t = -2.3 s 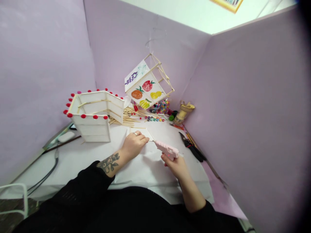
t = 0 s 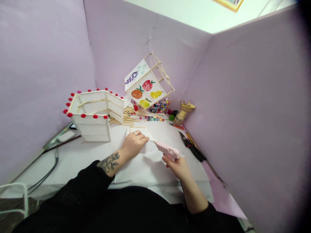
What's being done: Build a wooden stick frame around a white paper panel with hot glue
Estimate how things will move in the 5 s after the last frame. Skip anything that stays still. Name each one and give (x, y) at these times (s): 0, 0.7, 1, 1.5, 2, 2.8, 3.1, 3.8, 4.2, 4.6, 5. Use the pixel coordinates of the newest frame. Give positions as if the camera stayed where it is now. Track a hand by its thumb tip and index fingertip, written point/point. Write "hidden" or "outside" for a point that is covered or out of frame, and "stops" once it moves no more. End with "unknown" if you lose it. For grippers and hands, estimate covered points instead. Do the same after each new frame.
pink hot glue gun: (169, 151) (170, 152) (170, 150) (170, 151) (170, 149) (171, 151) (171, 150) (173, 148) (176, 147) (178, 146) (178, 140)
left hand: (147, 140)/(148, 139) (147, 140)/(148, 139) (147, 140)/(148, 139) (147, 140)/(148, 140) (147, 141)/(148, 140) (147, 141)/(148, 140) (148, 141)/(148, 140) (148, 141)/(148, 140) (151, 144)/(152, 141) (138, 128)/(136, 128) (132, 137)/(137, 137)
right hand: (162, 157)/(162, 155) (163, 156)/(165, 157) (164, 155)/(166, 158) (165, 156)/(165, 157) (164, 155)/(165, 155) (165, 156)/(167, 157) (165, 155)/(167, 157) (167, 153)/(168, 155) (170, 151)/(170, 152) (171, 149)/(171, 150) (173, 144)/(174, 141)

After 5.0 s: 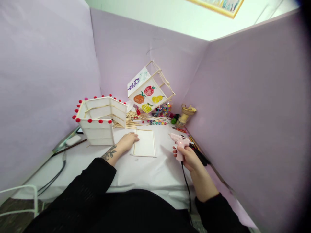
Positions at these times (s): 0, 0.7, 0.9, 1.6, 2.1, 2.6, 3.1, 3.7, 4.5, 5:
pink hot glue gun: (180, 143) (168, 134) (167, 136) (167, 136) (167, 135) (171, 132) (168, 134) (158, 144) (147, 151) (148, 151)
left hand: (135, 140)/(139, 141) (144, 142)/(145, 144) (142, 146)/(142, 147) (147, 155)/(148, 151) (143, 148)/(146, 149) (140, 144)/(141, 145) (137, 151)/(136, 151) (133, 148)/(136, 148) stops
right hand: (175, 147)/(176, 144) (166, 131)/(168, 137) (168, 133)/(170, 136) (156, 158)/(149, 154) (165, 136)/(167, 137) (169, 134)/(171, 137) (165, 140)/(166, 138) (159, 149)/(157, 149) (147, 158)/(152, 162) (147, 158)/(152, 162)

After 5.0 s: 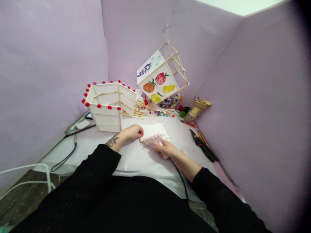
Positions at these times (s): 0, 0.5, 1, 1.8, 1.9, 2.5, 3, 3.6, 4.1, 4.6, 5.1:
right hand: (153, 148)/(158, 152) (154, 147)/(158, 151) (153, 149)/(155, 151) (154, 150)/(153, 147) stops

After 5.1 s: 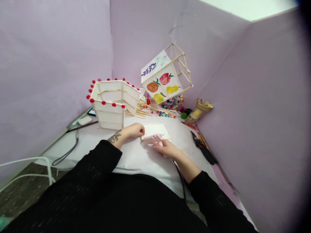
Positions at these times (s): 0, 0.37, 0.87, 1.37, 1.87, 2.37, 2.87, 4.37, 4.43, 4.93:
pink hot glue gun: (155, 140) (155, 140) (155, 139) (155, 139) (155, 140) (162, 141) (157, 138) (160, 139) (161, 139) (168, 140)
right hand: (153, 148)/(154, 147) (154, 148)/(155, 149) (153, 147)/(154, 148) (153, 146)/(154, 147) (154, 148)/(155, 148) (160, 147)/(160, 148) (156, 144)/(158, 148) (158, 145)/(164, 150) (159, 144)/(164, 150) (165, 145)/(169, 149)

